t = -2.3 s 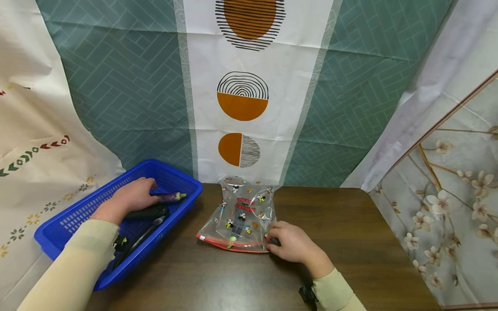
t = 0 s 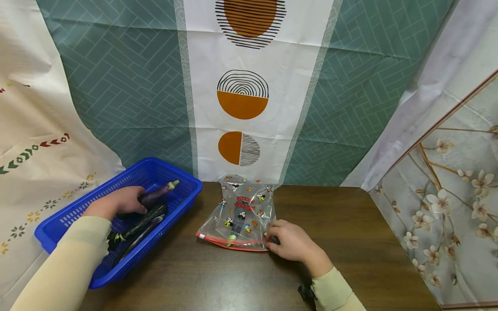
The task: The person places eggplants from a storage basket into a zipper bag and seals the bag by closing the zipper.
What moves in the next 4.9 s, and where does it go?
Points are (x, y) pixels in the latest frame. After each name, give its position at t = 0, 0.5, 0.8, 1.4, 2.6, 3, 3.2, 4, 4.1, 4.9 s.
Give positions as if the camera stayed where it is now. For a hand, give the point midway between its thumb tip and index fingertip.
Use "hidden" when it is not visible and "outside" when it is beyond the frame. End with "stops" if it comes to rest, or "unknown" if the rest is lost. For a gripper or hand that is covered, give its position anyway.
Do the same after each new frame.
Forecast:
purple eggplant: (153, 195) (153, 190) (154, 189) (157, 186) (169, 183) (180, 183) (187, 186) (209, 204) (209, 205) (220, 226)
left hand: (143, 204) (145, 198) (147, 196) (153, 197) (169, 194) (179, 195) (186, 198) (205, 217) (207, 219) (215, 238)

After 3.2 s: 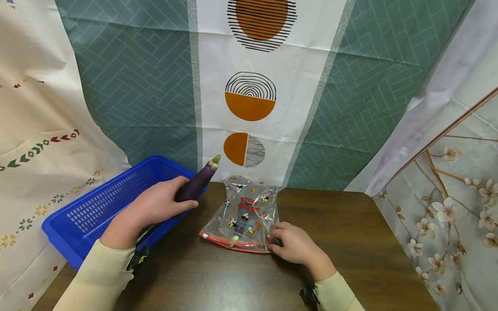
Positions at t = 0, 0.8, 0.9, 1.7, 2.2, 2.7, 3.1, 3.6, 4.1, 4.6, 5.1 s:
purple eggplant: (195, 185) (216, 203) (216, 205) (226, 226) (227, 235) (229, 244) (230, 250) (231, 254) (231, 252) (231, 251) (231, 248)
left hand: (192, 197) (210, 216) (212, 218) (219, 238) (219, 248) (222, 256) (227, 256) (221, 264) (222, 261) (223, 259) (226, 252)

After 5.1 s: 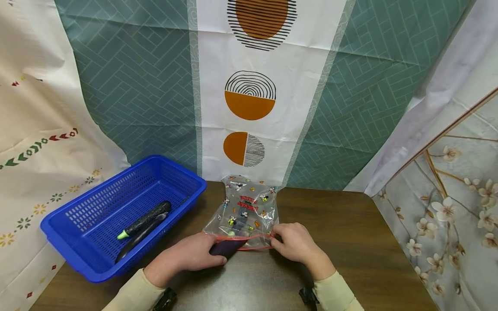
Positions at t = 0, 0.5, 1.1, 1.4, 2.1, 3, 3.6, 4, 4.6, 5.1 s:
purple eggplant: (230, 247) (231, 246) (230, 248) (231, 247) (232, 242) (236, 238) (239, 239) (239, 238) (239, 237) (240, 233)
left hand: (225, 252) (222, 252) (215, 263) (220, 265) (227, 255) (229, 261) (229, 262) (230, 265) (234, 264) (234, 262)

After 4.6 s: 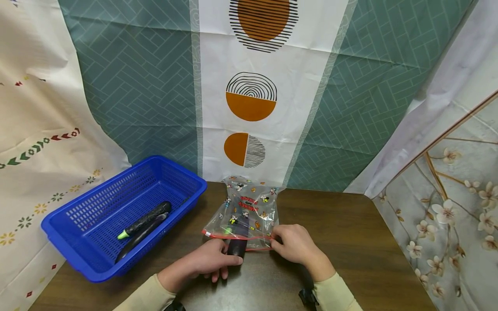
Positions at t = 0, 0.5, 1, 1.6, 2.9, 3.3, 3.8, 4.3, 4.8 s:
purple eggplant: (240, 238) (240, 233) (240, 229) (240, 226) stops
left hand: (234, 264) (234, 262) (236, 256) (236, 252) (236, 251) (234, 250) (234, 256) (231, 239) (219, 215)

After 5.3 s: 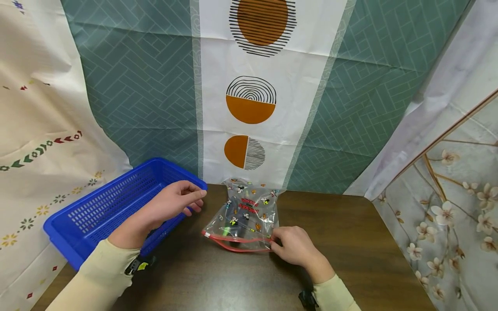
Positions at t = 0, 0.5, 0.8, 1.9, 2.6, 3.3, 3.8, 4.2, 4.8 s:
dark green-black vegetable with a bright green stem: (148, 221) (148, 221) (148, 221) (149, 221) (148, 222) (148, 222) (149, 219) (153, 214) (157, 207)
left hand: (202, 194) (183, 183) (173, 186) (157, 212) (156, 215) (156, 215) (157, 214) (160, 212) (165, 197)

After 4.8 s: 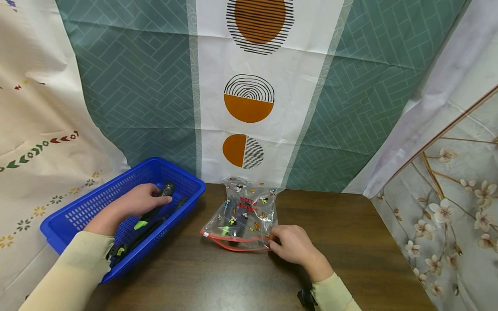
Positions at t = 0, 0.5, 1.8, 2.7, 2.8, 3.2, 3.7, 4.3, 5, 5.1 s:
dark green-black vegetable with a bright green stem: (155, 206) (156, 198) (180, 192) (206, 209) (208, 212) (215, 218) (224, 229) (232, 240) (235, 252) (235, 253)
left hand: (163, 197) (162, 190) (182, 177) (211, 200) (213, 202) (219, 210) (228, 220) (236, 234) (241, 248) (241, 250)

